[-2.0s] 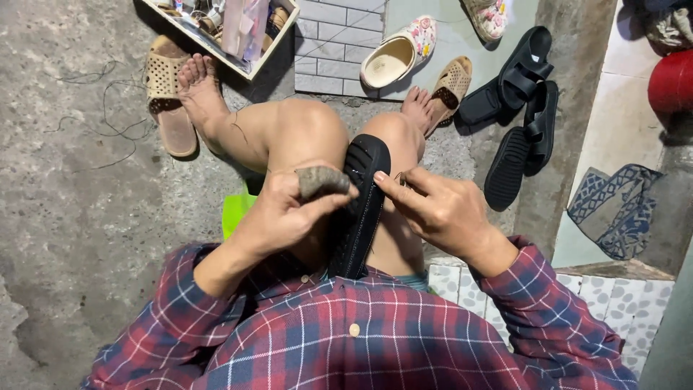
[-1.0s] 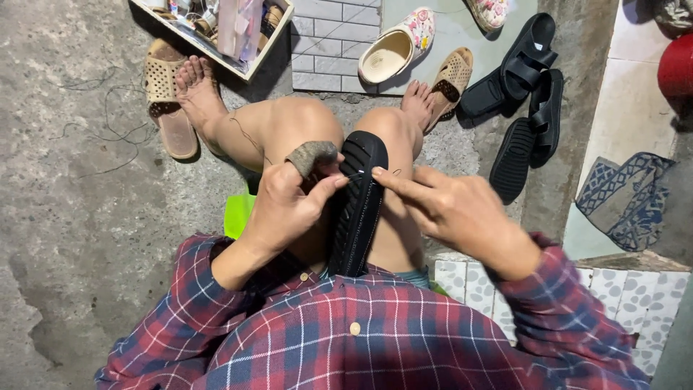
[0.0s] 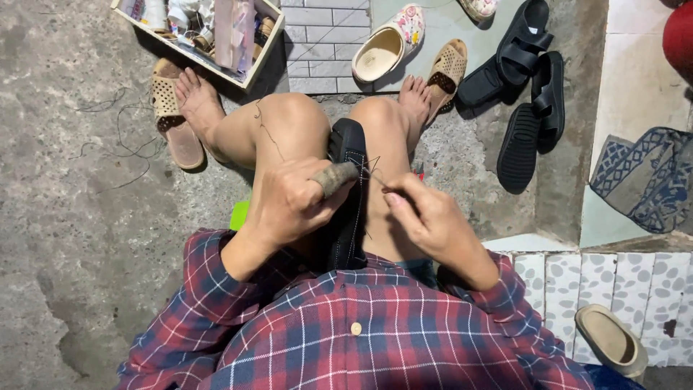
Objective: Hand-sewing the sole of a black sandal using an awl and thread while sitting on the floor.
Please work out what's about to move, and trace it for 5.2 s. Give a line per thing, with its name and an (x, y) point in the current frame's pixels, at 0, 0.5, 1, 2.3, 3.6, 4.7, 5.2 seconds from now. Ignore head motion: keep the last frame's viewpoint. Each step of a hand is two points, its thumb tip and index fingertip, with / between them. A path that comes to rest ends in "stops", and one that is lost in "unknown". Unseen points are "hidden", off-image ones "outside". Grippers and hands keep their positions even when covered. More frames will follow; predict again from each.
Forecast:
wooden-handled awl: (388, 188) (375, 188) hidden (387, 156) hidden hidden hidden
dark sewing thread: (370, 169) (356, 170) (352, 171) (355, 157) (349, 152) (338, 157) (342, 154)
left hand: (349, 182)/(335, 183) (341, 189)/(320, 194) (303, 191)/(296, 202) outside/(340, 5) (349, 186)/(309, 155) (317, 162)/(332, 147) (334, 156)/(323, 149)
right hand: (389, 198)/(382, 191) (376, 197)/(369, 193) (453, 224)/(473, 169) (362, 161)/(362, 158) (413, 150)/(358, 141) (375, 158)/(354, 144) (406, 162)/(371, 148)

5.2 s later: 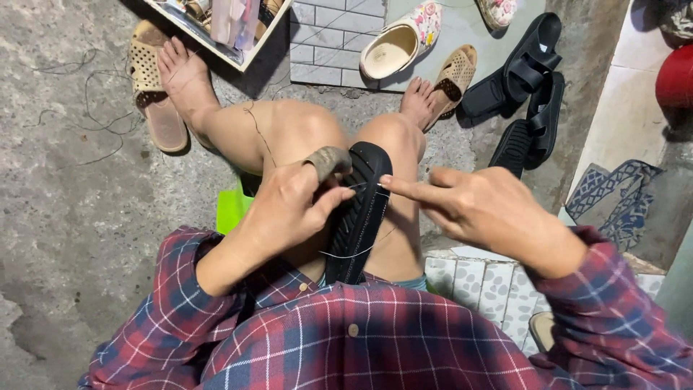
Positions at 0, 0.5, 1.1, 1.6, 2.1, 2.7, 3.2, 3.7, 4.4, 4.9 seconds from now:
wooden-handled awl: hidden (418, 214) (404, 199) (403, 194) (403, 188) (420, 193) (414, 172) hidden hidden hidden
dark sewing thread: (362, 186) (388, 194) (380, 192) (380, 198) (380, 197) (381, 198) (375, 180) (396, 182) stops
left hand: (355, 190)/(342, 180) (365, 188)/(333, 183) (355, 211)/(339, 219) (346, 217)/(330, 216) (331, 206)/(334, 211) (367, 48)/(377, 92) outside/(359, 4) (322, 140)/(320, 89) (364, 217)/(359, 139) (358, 213)/(344, 156)
right hand: (428, 203)/(393, 184) (447, 227)/(421, 208) (416, 210)/(413, 208) (506, 208)/(487, 185) (397, 191)/(389, 178) (386, 213)/(388, 211) (383, 182)/(384, 182) (401, 222)/(382, 193) (404, 217)/(379, 187) (392, 204)/(373, 189)

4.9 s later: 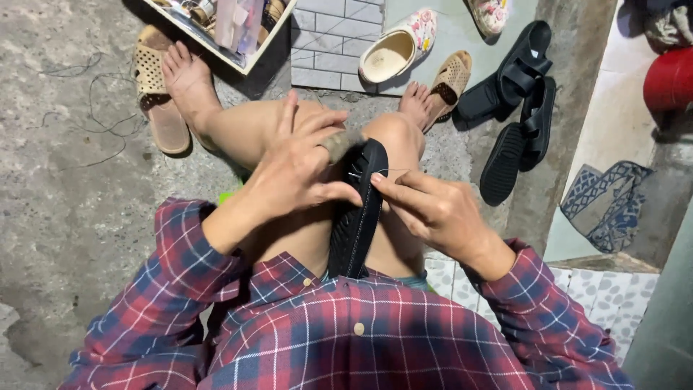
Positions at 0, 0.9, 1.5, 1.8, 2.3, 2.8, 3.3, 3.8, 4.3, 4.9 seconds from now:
wooden-handled awl: hidden hidden (406, 205) (404, 217) (399, 200) (419, 218) (444, 240) (406, 216) (416, 190) (475, 188)
dark sewing thread: (394, 170) (402, 177) (395, 183) (405, 190) (403, 184) (385, 196) (405, 218) (403, 218) (392, 192) (411, 201)
left hand: (359, 203)/(345, 149) (361, 187)/(354, 180) (322, 166)/(311, 161) (382, 194)/(364, 192) (375, 178)/(355, 178) (358, 163)/(350, 164) (362, 178)/(316, 191) (343, 184)/(353, 194) outside/(365, 30) (234, 82)/(228, 97)
right hand: (392, 195)/(374, 179) (395, 197)/(379, 185) (435, 223)/(408, 204) (415, 226)/(398, 218) (406, 209)/(399, 205) (400, 214)/(394, 204) (410, 233)/(429, 211) (382, 212)/(381, 207) (381, 199)/(377, 199) (469, 175)/(473, 161)

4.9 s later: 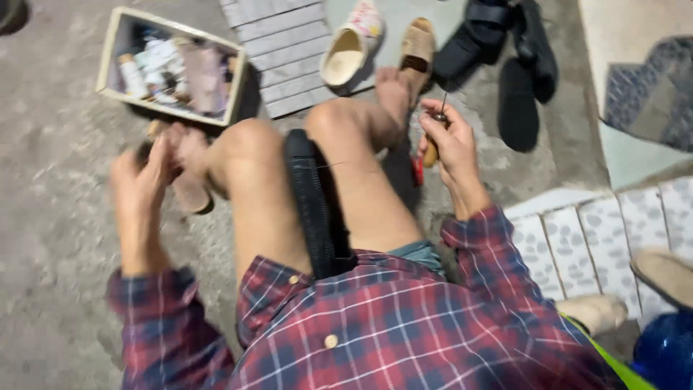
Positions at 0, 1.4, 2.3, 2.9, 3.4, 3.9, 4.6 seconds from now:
dark sewing thread: (341, 166) (345, 164) (304, 155) (289, 140) (229, 171) hidden hidden
red thread snips: (418, 170) (419, 159) (342, 191) (312, 186) (314, 172) (278, 186) (268, 170)
left hand: (165, 130)/(170, 144) (292, 168)/(281, 143) (279, 162)/(279, 162) (270, 155)/(275, 159) (201, 167)/(171, 146) (279, 169)/(262, 178) (274, 182)/(266, 185)
right hand: (421, 122)/(422, 108) (416, 154)/(425, 148) (338, 195)/(323, 162) (306, 183)/(304, 165) (320, 174)/(315, 157) (298, 178)/(292, 161) (295, 156)/(311, 146)

